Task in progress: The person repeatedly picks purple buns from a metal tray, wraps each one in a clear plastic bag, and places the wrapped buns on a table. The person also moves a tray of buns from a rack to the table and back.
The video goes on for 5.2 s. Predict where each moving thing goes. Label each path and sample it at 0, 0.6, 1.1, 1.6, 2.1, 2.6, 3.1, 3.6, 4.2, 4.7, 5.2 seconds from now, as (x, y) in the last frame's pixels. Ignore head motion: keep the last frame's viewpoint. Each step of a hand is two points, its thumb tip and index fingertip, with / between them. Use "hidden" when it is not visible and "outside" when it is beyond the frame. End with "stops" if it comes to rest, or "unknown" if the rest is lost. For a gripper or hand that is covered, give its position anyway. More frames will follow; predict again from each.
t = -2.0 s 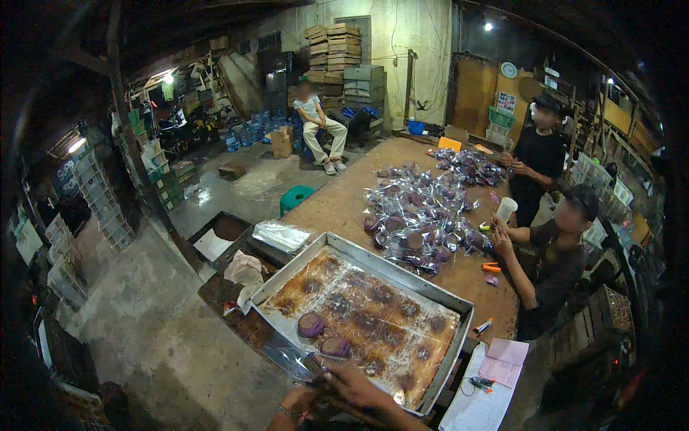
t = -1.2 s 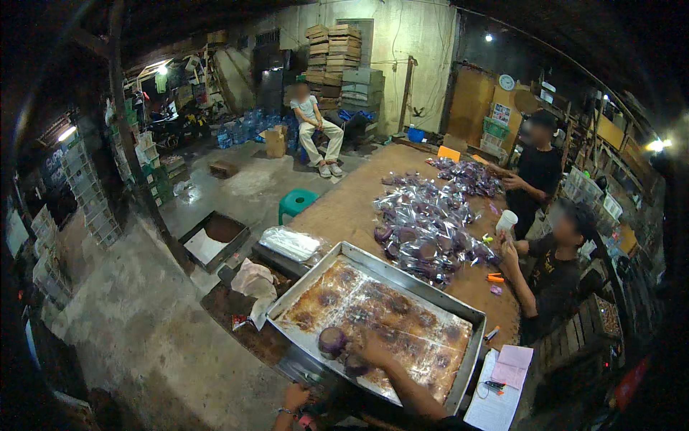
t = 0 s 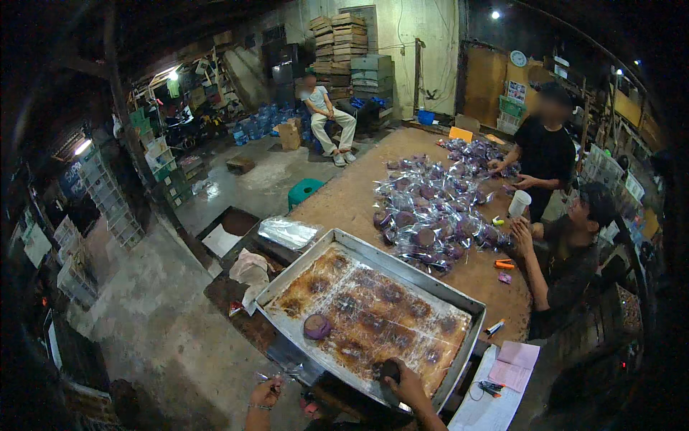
purple bun: (389, 372) (323, 359) (318, 355) (410, 243) hidden hidden hidden hidden hidden hidden hidden
purple bun: (317, 326) (317, 326) (317, 326) (317, 326) (318, 327) (401, 373) (380, 358) (333, 376) (282, 325) (320, 273) hidden
clear plastic bag: (280, 374) (293, 345) (306, 351) (412, 253) hidden hidden hidden hidden hidden hidden hidden
clear plastic bag: hidden hidden hidden hidden hidden (294, 354) (292, 362) (292, 361) (286, 321) (334, 272) hidden
left hand: (275, 375)/(277, 379) (302, 357)/(303, 352) (327, 379)/(334, 372) (300, 375)/(297, 382) (304, 377)/(304, 382) (309, 366)/(313, 369) (290, 368)/(290, 374) (312, 373)/(313, 373) (293, 348)/(301, 339) (302, 366)/(304, 366) (297, 423)/(300, 420)
right hand: (385, 379)/(393, 359) (321, 374)/(327, 356) (326, 372)/(329, 346) (402, 299)/(396, 288) (314, 341)/(320, 322) (404, 365)/(407, 358) (368, 373)/(383, 353) (327, 387)/(328, 366) (279, 348)/(288, 323) (376, 264)/(370, 256) (302, 381)/(297, 375)

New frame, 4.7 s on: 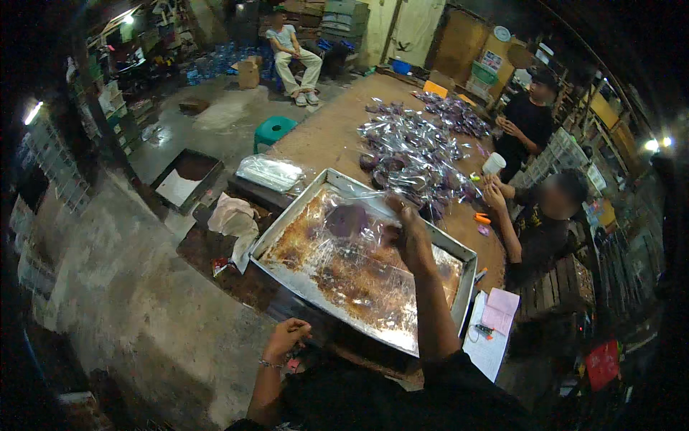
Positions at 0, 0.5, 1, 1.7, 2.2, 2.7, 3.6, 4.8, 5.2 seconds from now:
purple bun: hidden hidden hidden hidden hidden hidden (336, 272) (325, 280) (349, 288)
left hand: (310, 327)/(309, 326) (309, 390)/(309, 385) outside outside outside outside/(271, 430) (254, 355)/(255, 357) (285, 325)/(282, 340) (275, 321)/(275, 326)
right hand: (409, 212)/(392, 202) (317, 344)/(310, 338) (254, 403)/(248, 393) unknown

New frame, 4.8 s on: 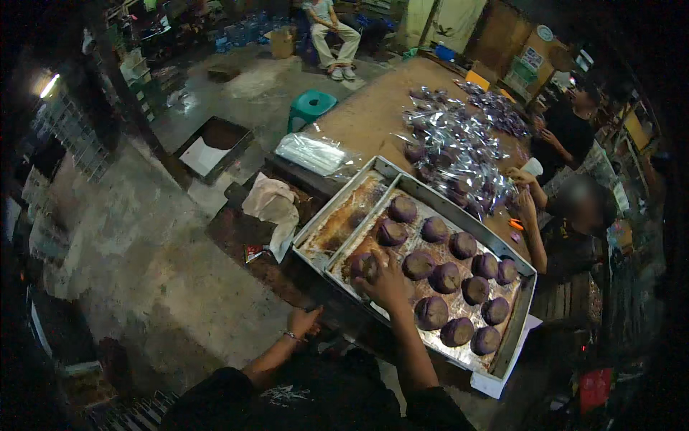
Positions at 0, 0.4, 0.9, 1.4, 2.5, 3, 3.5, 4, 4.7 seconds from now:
purple bun: (365, 266) (390, 278) (419, 308) (424, 306) (411, 298) (401, 301) (419, 299) (439, 301) (444, 300)
left hand: (321, 309)/(316, 324) (310, 304)/(309, 308) (309, 293)/(301, 296) (315, 288)/(320, 293) (333, 316)/(335, 318) (344, 316)/(342, 322) (334, 309)/(324, 309) (344, 320)/(340, 314) (343, 318)/(345, 313)
right hand: (367, 281)/(380, 261) (397, 287)/(400, 265) (435, 326)/(449, 301) (439, 322)/(451, 299) (411, 317)/(419, 293) (406, 321)/(413, 298) (416, 315)/(428, 293) (431, 307)/(448, 290) (433, 306)/(452, 289)

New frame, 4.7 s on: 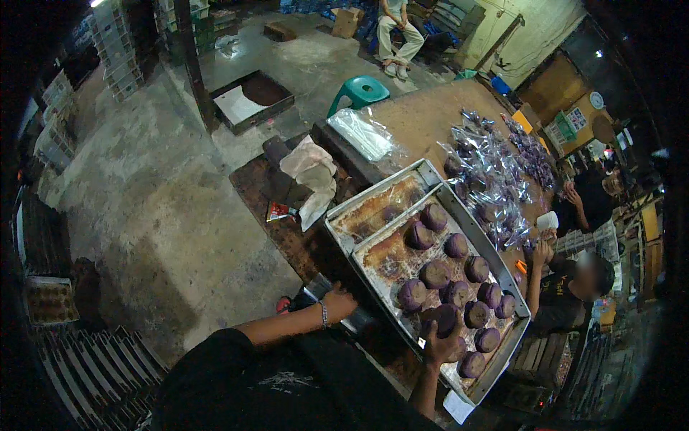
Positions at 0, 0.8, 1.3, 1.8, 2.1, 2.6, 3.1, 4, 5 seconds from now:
purple bun: (439, 320) (439, 320) (438, 319) (425, 317) (424, 316) (446, 333) (370, 335) (413, 279) hidden
purple bun: (412, 294) (412, 294) (412, 294) (412, 294) (412, 294) (412, 294) (412, 294) hidden (446, 300)
clear plastic bag: hidden hidden hidden (329, 269) (331, 274) (337, 296) (352, 309) (416, 277) hidden
left hand: (341, 310)/(344, 306) (331, 288)/(326, 289) (321, 293)/(318, 300) (334, 286)/(331, 285) (328, 283)/(325, 282) (336, 308)/(335, 312) (347, 316)/(347, 311) (360, 328)/(354, 328) (326, 301)/(324, 304)
right hand: (435, 322)/(458, 311) (434, 322)/(456, 311) (432, 321)/(453, 309) (419, 323)/(438, 307) (417, 324)/(434, 304) (430, 345)/(453, 331) (376, 360)/(385, 326) (435, 309)/(430, 281) (439, 304)/(440, 284)

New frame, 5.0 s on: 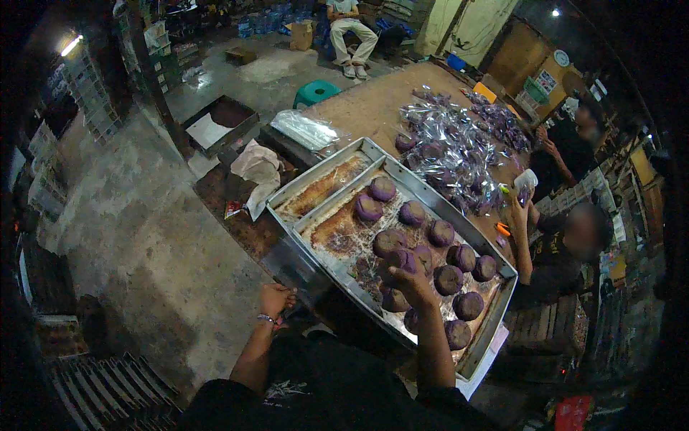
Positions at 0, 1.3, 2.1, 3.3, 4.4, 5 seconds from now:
purple bun: (399, 264) (346, 300) (333, 279) (450, 159) hidden hidden
purple bun: (411, 213) (411, 213) (411, 213) (411, 213) (413, 240) (377, 298)
clear plastic bag: (291, 276) (296, 270) (295, 254) (444, 165) hidden hidden
clear plastic bag: hidden hidden hidden hidden (280, 264) (286, 281)
left hand: (293, 289)/(291, 292) (320, 289)/(318, 289) (315, 276)/(320, 268) (288, 291)/(284, 298) (287, 284)/(288, 283) (294, 289)/(293, 292)
right hand: (394, 270)/(395, 252) (344, 310)/(358, 286) (336, 295)/(337, 270) (466, 200)/(451, 187) (398, 248)/(428, 231) (361, 315)/(387, 294)

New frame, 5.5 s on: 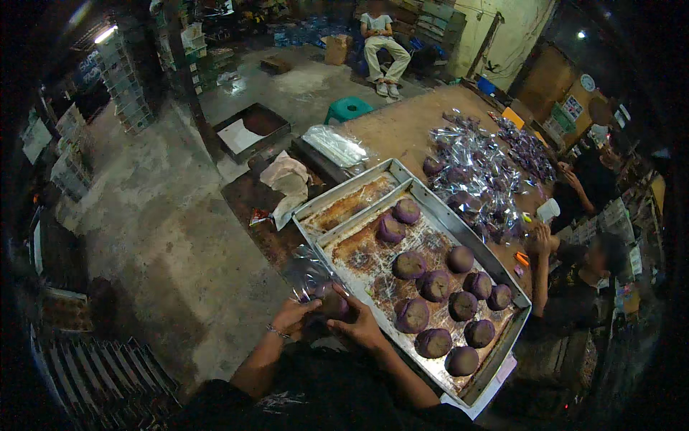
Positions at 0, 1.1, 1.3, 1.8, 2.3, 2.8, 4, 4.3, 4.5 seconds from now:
purple bun: (409, 265) (406, 265) (418, 261) (410, 269) (409, 272) (409, 272) (379, 324) (354, 326) (346, 317)
clear plastic bag: hidden (289, 281) (307, 282) (303, 275) (306, 279) (306, 278) (307, 288) (320, 290) (315, 284)
left hand: (319, 302)/(321, 293) (303, 293)/(300, 295) (312, 289)/(311, 293) (317, 296)/(318, 296) (303, 289)/(297, 293) (314, 299)/(315, 298) (325, 302)/(327, 307) (338, 318)/(339, 312) (336, 315)/(341, 306)
right hand: (328, 323)/(334, 289) (391, 275)/(413, 247) (404, 272)/(424, 248) (406, 283)/(416, 258) (405, 282)/(415, 258) (406, 283)/(415, 259) (368, 331)/(389, 307) (356, 336)/(360, 312) (355, 330)/(353, 304)

